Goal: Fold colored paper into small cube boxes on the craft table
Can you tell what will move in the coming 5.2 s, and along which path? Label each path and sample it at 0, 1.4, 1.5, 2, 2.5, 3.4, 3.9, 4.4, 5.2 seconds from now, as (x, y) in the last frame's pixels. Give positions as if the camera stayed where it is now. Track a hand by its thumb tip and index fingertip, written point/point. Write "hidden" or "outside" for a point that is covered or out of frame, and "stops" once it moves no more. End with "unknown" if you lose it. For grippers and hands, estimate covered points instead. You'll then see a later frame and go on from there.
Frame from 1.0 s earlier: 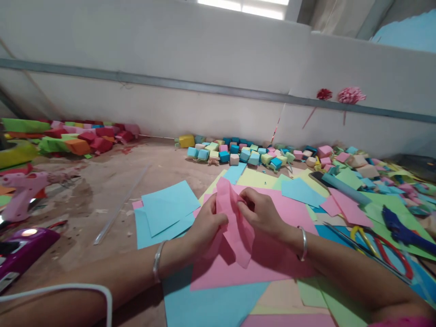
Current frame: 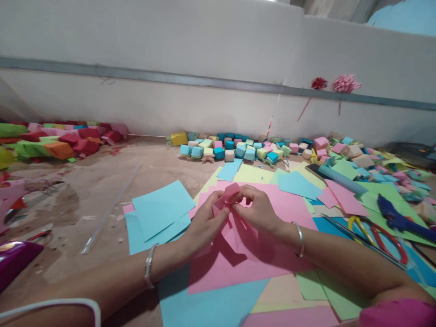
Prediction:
pink origami paper box: (234, 216) (230, 233) (233, 233) (236, 226) (235, 226) (234, 237) (246, 244) (249, 244) (238, 254)
left hand: (234, 205)/(235, 199) (224, 209)/(230, 204) (225, 207)/(226, 200) (232, 208)/(234, 204) (230, 201)/(230, 203) (230, 201)/(231, 202) (232, 202)/(229, 208) (234, 205)/(236, 206) (243, 226)/(241, 208)
right hand: (234, 205)/(231, 205) (235, 210)/(231, 212) (237, 207)/(230, 209) (244, 203)/(237, 203) (242, 207)/(235, 206) (240, 201)/(233, 207) (245, 205)/(235, 208) (244, 206)/(236, 208) (238, 217)/(235, 214)

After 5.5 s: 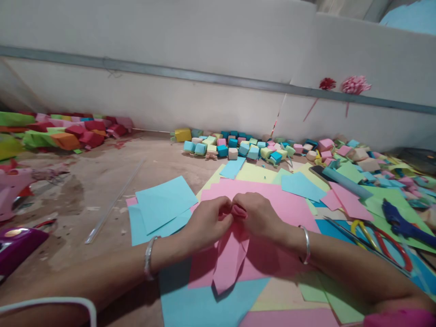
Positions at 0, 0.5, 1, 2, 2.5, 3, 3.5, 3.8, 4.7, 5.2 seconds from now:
pink origami paper box: (232, 250) (233, 249) (229, 248) (242, 252) (238, 251) (240, 252) (237, 249) (236, 249) (241, 260) (235, 256)
left hand: (231, 218)/(239, 215) (225, 216)/(233, 216) (221, 217)/(233, 217) (224, 219)/(228, 221) (228, 223)/(232, 225) (229, 221)/(232, 221) (236, 203)/(239, 205) (236, 203)/(252, 216) (239, 209)/(252, 223) (240, 208)/(253, 227)
right hand: (241, 214)/(241, 215) (248, 215)/(245, 214) (247, 216)/(240, 220) (251, 215)/(246, 225) (243, 221)/(243, 224) (248, 219)/(251, 228) (247, 216)/(246, 224) (244, 215)/(245, 222) (250, 221)/(250, 229) (256, 224)/(258, 231)

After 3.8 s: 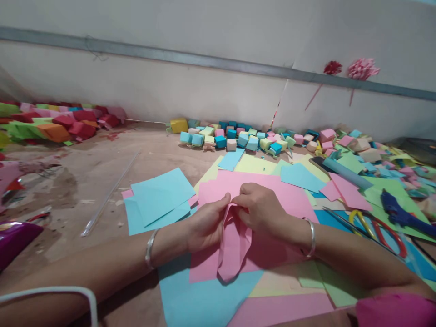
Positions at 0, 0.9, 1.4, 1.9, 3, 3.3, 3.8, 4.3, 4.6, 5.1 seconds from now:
pink origami paper box: (234, 240) (238, 250) (233, 247) (231, 244) (225, 178) (230, 177) (233, 183) (235, 187) (239, 184) (236, 192)
left hand: (234, 195)/(250, 208) (237, 201)/(250, 215) (238, 199)/(251, 218) (239, 203)/(250, 220) (237, 193)/(230, 182) (232, 191)/(228, 175) (234, 198)/(235, 182) (236, 200)/(234, 181) (235, 195)/(233, 188) (229, 188)/(229, 183)
right hand: (242, 207)/(243, 214) (248, 212)/(248, 221) (254, 215)/(256, 222) (250, 213)/(253, 218) (235, 190)/(237, 196) (240, 186)/(241, 185) (240, 189)/(234, 189) (239, 187)/(241, 181) (238, 190)/(237, 186) (236, 187)/(233, 186)

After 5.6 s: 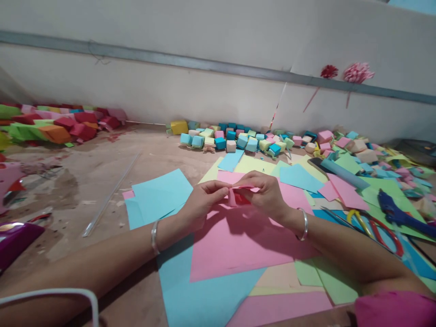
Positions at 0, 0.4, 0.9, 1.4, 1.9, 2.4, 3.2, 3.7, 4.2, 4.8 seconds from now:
pink origami paper box: (239, 194) (240, 195) (239, 197) (240, 199) (236, 202) (238, 203) (239, 217) (241, 216) (240, 215) (237, 206)
left hand: (233, 190)/(233, 188) (233, 191)/(231, 191) (233, 190)/(231, 191) (232, 190)/(232, 192) (233, 191)/(234, 193) (230, 185)/(240, 188) (243, 204)/(247, 215) (243, 205)/(250, 214) (243, 204)/(252, 215) (239, 199)/(246, 202)
right hand: (237, 190)/(233, 191) (240, 190)/(236, 188) (239, 189)/(239, 188) (243, 189)/(243, 193) (250, 192)/(249, 204) (247, 189)/(249, 201) (248, 200)/(250, 210) (251, 206)/(251, 213) (250, 207)/(250, 212) (250, 200)/(250, 205)

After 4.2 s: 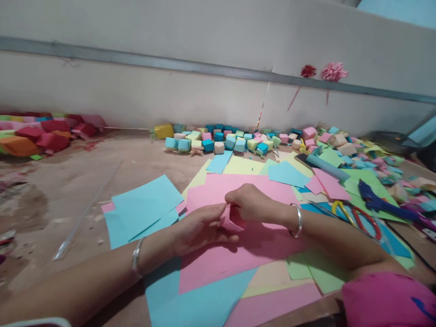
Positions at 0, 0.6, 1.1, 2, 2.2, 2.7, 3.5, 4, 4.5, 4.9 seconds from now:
pink origami paper box: (232, 218) (228, 209) (234, 215) (247, 168) (247, 168) (245, 167) (243, 173) (226, 195) stops
left hand: (231, 207)/(241, 217) (228, 202)/(235, 205) (228, 205)/(239, 217) (233, 218)/(244, 226) (232, 218)/(244, 226) (235, 221)/(244, 228) (228, 202)/(225, 195) (222, 191)/(231, 190) (216, 185)/(224, 189) (217, 188)/(225, 194)
right hand: (240, 209)/(240, 214) (239, 202)/(240, 207) (240, 203)/(241, 213) (261, 163)/(252, 157) (252, 167)/(247, 164) (248, 168)/(245, 165) (249, 172)/(240, 165) (226, 190)/(224, 187) (229, 177)/(228, 188) (232, 183)/(232, 193)

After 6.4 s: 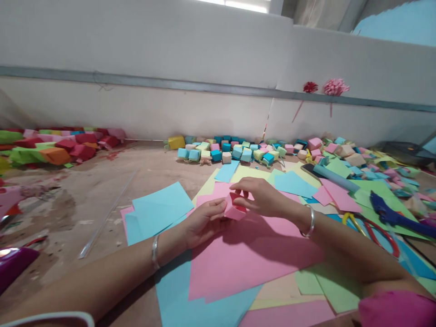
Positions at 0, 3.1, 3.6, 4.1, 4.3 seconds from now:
pink origami paper box: (235, 207) (255, 178) stops
light blue paper square: (162, 209) (168, 208) (175, 213) (199, 218) (219, 212)
left hand: (231, 202)/(237, 203) (173, 198)/(169, 191) (175, 192)/(172, 184) (202, 193)/(199, 192) (221, 183)/(216, 180)

